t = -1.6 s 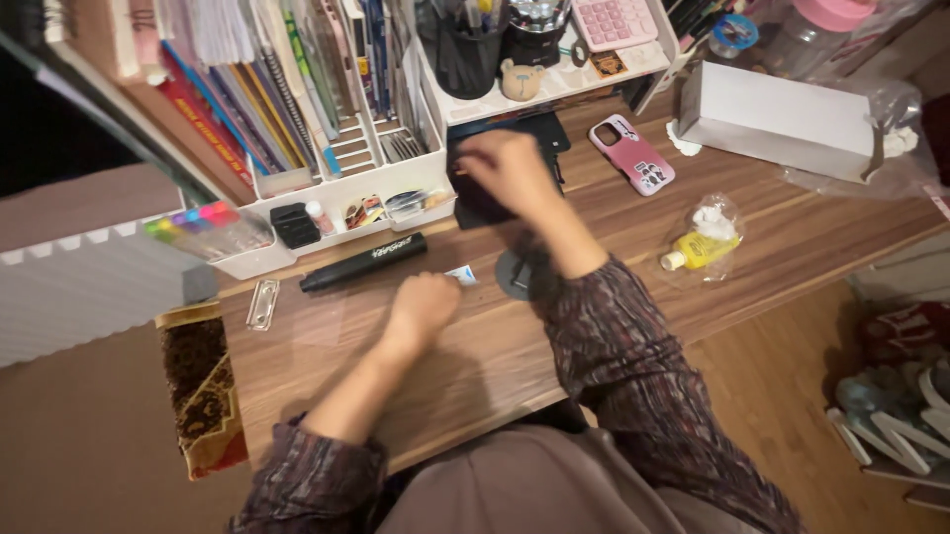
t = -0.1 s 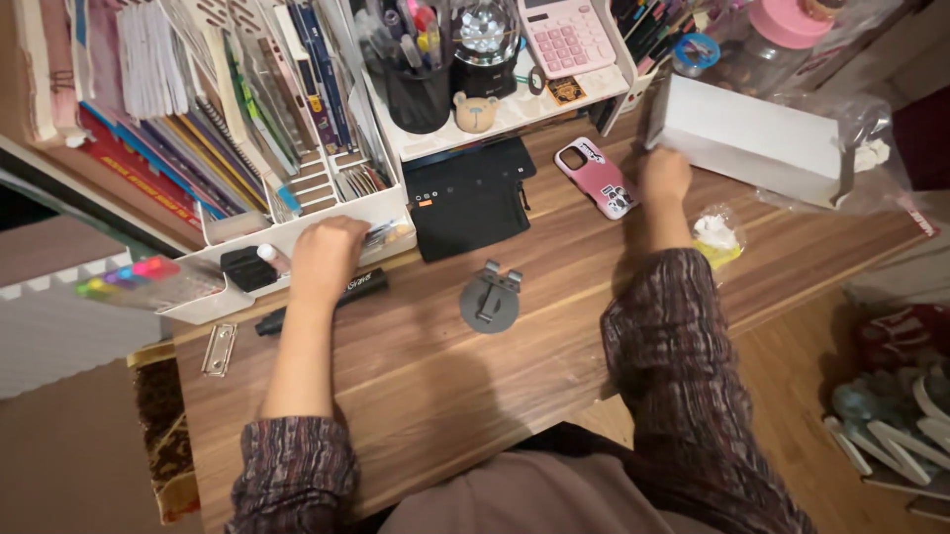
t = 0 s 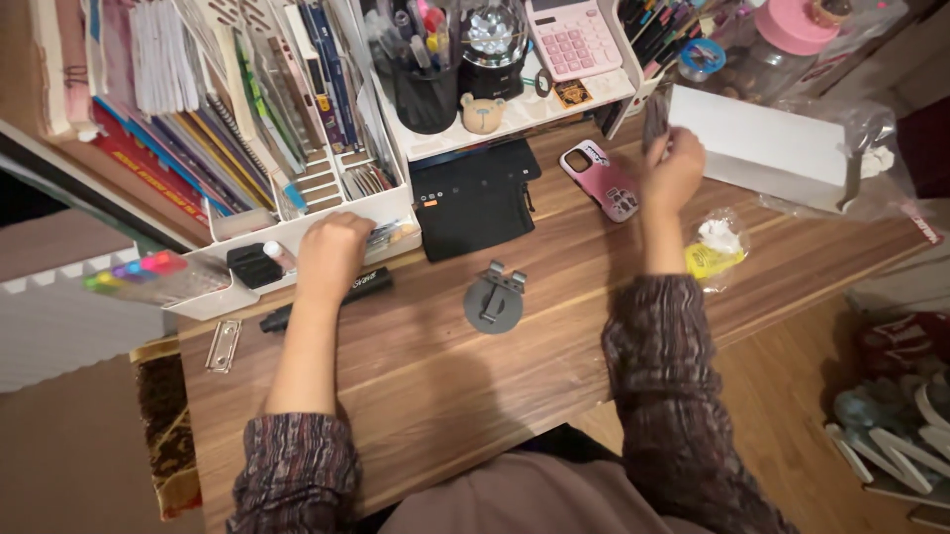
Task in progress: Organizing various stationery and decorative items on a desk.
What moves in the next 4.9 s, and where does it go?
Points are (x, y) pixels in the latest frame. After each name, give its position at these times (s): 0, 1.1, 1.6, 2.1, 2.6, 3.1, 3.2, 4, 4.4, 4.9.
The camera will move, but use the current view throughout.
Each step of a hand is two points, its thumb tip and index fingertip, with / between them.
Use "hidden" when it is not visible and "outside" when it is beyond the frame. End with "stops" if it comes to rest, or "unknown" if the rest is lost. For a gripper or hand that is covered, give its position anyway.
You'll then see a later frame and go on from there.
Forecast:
black cylindrical bottle: (344, 294) (339, 288) (335, 290) (352, 276) (372, 242) (228, 158) (222, 164) (200, 179) stops
pack of colorful highlighters: (157, 279) (157, 279) (157, 279) (157, 279) (157, 279) (157, 279) (157, 279) (157, 279) (156, 243) (244, 263)
white sticker with black lettering: (655, 123) (369, 223) (375, 218) stops
left hand: (362, 233)/(370, 229) (286, 325)/(278, 302) (310, 328)/(291, 300) (314, 316)/(306, 288) (305, 320)/(290, 298) (246, 300)/(142, 307) (253, 298)/(150, 302) (235, 299)/(133, 298) (203, 317)/(116, 304) (175, 306)/(129, 285)
right hand: (659, 136)/(660, 138) (392, 230)/(367, 220) (366, 293)/(345, 265) (354, 301)/(326, 259) (358, 268)/(354, 237) (228, 187)/(239, 155) (231, 197)/(235, 162) (222, 269)/(196, 226) (189, 239)/(181, 214) (274, 248)/(271, 238)

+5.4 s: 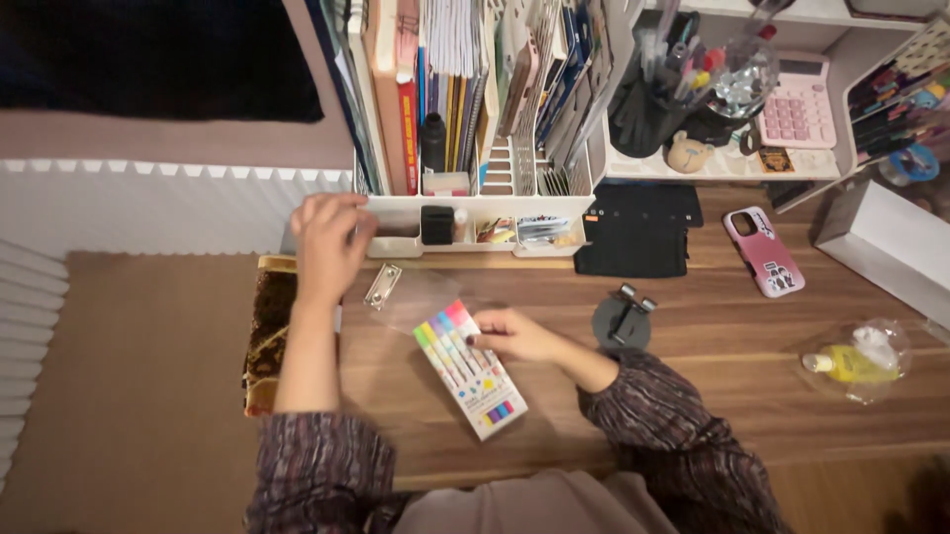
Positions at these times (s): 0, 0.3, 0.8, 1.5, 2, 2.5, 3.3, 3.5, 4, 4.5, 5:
pack of colorful highlighters: (471, 369) (469, 368) (404, 184) (385, 222) stops
small clear clipboard with metal clip: (386, 286) (386, 286) (386, 286) (386, 286) (398, 305) (406, 303) (529, 86) (530, 83) (523, 68) hidden hidden
left hand: (368, 221)/(364, 217) (366, 235)/(369, 233) (347, 211)/(352, 198) (332, 246)/(333, 236) (393, 317)/(373, 306) (395, 319)/(386, 304) (513, 125)/(504, 103) (512, 122)/(506, 89) (505, 115)/(495, 86) (478, 70)/(469, 73) (476, 84)/(469, 70)
right hand: (473, 344)/(461, 341) (473, 344)/(464, 345) (426, 194)/(435, 187) (407, 234)/(421, 205) (423, 358)/(431, 319) (424, 359)/(438, 323) (515, 334)/(533, 307) (516, 337)/(529, 308) (593, 308)/(597, 282) (609, 314)/(613, 284) (693, 265)/(694, 246)

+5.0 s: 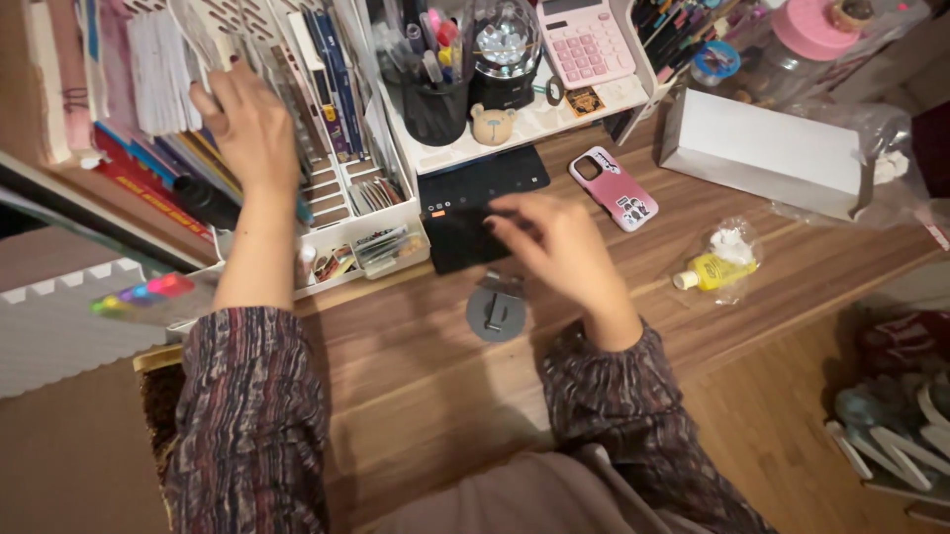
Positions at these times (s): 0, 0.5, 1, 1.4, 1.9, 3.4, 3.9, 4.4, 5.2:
pack of colorful highlighters: (153, 301) (153, 301) (153, 301) (153, 301) (153, 301) (153, 301) (153, 301) (169, 296) (172, 293)
black fabric pouch: (466, 239) (484, 229) (478, 231) (439, 284) (424, 293) (413, 269) (403, 262) (227, 225) (178, 247)
left hand: (253, 105)/(239, 93) (257, 98)/(238, 73) (419, 272)/(381, 217) (404, 304)/(393, 242) (388, 286)/(391, 253) (376, 278)/(396, 267) (379, 292)/(372, 261) (172, 306)/(159, 273) (26, 288)/(99, 262)
right hand: (496, 226)/(497, 204) (524, 238)/(545, 229) (506, 235)/(512, 188) (459, 253)/(456, 230) (441, 260)/(433, 246) (454, 254)/(433, 262) (424, 274)/(413, 250) (244, 234)/(208, 201) (200, 254)/(164, 232)

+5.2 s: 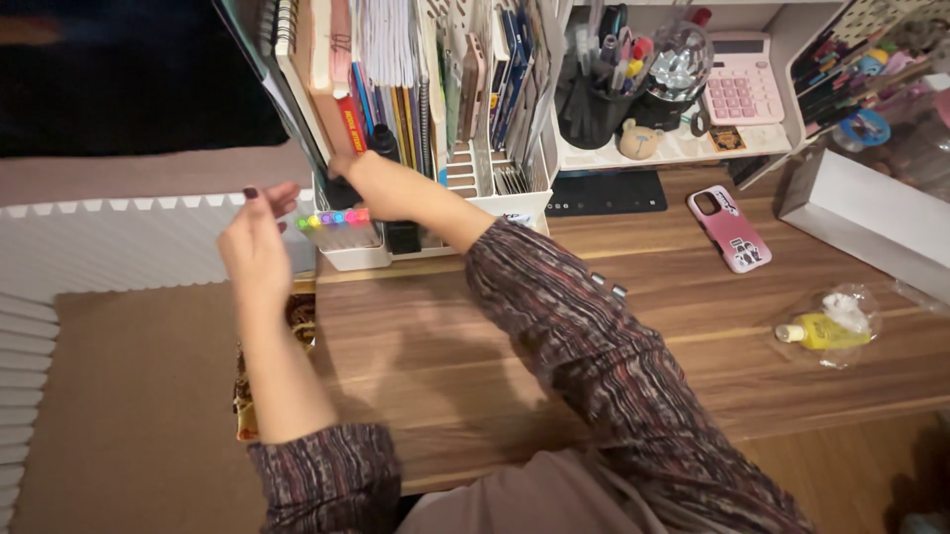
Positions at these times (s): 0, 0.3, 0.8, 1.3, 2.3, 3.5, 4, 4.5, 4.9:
black fabric pouch: (340, 191) (359, 192) stops
pink phone case: (729, 228) (729, 228) (729, 228) (707, 229) (495, 143) hidden hidden hidden hidden
yellow bottle in clear plastic bag: (827, 328) (827, 328) (827, 328) (827, 328) (827, 328) (827, 328) (765, 287) (563, 264) (486, 267)
left hand: (249, 189)/(290, 186) (254, 192)/(292, 187) (386, 217)/(389, 202) (497, 250)/(495, 240) (489, 183)/(488, 169) (504, 156)/(477, 108) (554, 226)/(555, 181) (536, 278)/(543, 260) (439, 265)/(475, 251)
right hand: (353, 201)/(333, 176) (360, 196)/(351, 189) (653, 212)/(657, 206) (702, 234)/(735, 214) (563, 251)/(584, 189) (854, 355)/(875, 331) (768, 309)/(807, 283) (618, 285)/(618, 225) (558, 245)/(563, 222)

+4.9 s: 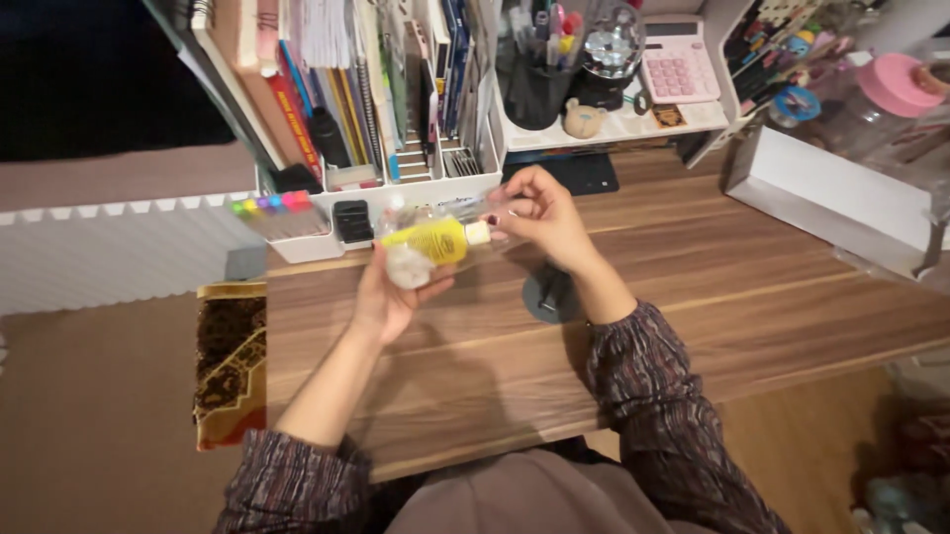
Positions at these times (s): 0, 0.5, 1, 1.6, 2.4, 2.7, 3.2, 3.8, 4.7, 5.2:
yellow bottle in clear plastic bag: (433, 245) (467, 270) (461, 264) (451, 294) (439, 300) (442, 307) (456, 308) (599, 390) (730, 462) (728, 437)
dark brown cabinet door: hidden hidden hidden hidden hidden hidden hidden hidden (754, 381) (800, 381)
left hand: (385, 244)/(422, 230) (434, 280)/(442, 264) (405, 267)/(427, 255) (403, 269)/(414, 256) (379, 272)/(397, 271) (428, 277)/(404, 277) (424, 278)/(427, 266) (573, 355)/(580, 348) (720, 469)/(721, 438) (721, 443)/(724, 419)
right hand: (500, 218)/(503, 195) (528, 176)/(502, 177) (484, 226)/(481, 207) (471, 246)/(446, 235) (466, 278)/(457, 275) (452, 280)/(457, 261) (463, 281)/(461, 278) (638, 368)/(638, 329) (736, 373)/(742, 365) (781, 395)/(775, 391)

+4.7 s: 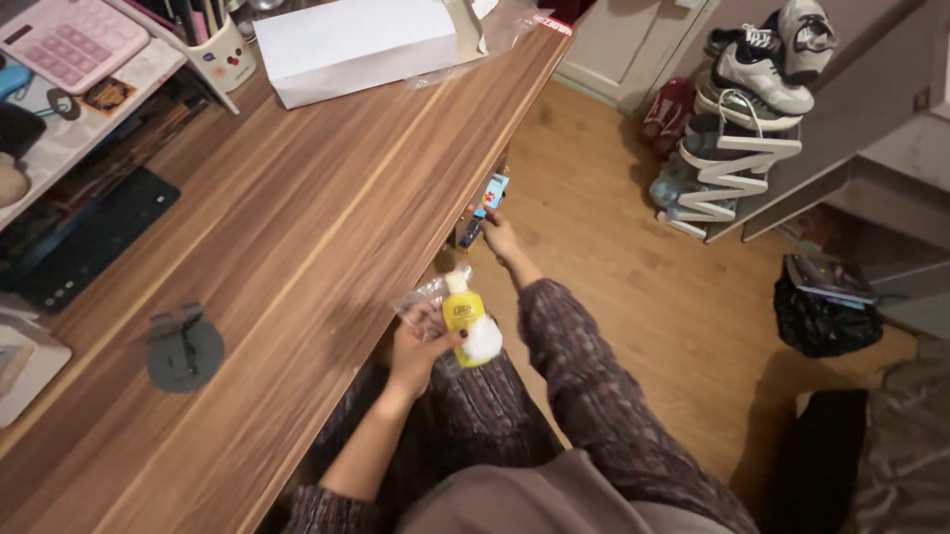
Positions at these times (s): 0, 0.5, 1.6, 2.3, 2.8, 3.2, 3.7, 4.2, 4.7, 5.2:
yellow bottle in clear plastic bag: (466, 320) (476, 291) (493, 173) hidden hidden hidden hidden hidden hidden hidden
dark brown cabinet door: (478, 223) (503, 193) (543, 139) (543, 139) (543, 139) (515, 190) (480, 241) hidden hidden hidden
left hand: (460, 335)/(446, 311) (472, 302)/(463, 282) (463, 200)/(452, 165) (461, 187)/(450, 155) (448, 194)/(440, 159) (473, 219)/(458, 187) (389, 321)/(381, 289) (357, 326)/(361, 289) (336, 353)/(340, 322) (211, 330)/(189, 308)
right hand: (480, 220)/(481, 209) (520, 205)/(516, 205) (488, 182)/(498, 172) (487, 158)/(503, 142) (562, 202)/(593, 192) (512, 236)/(530, 219) (453, 250)/(450, 230) (427, 331)/(421, 324) (319, 309)/(312, 302) (355, 364)/(336, 354)

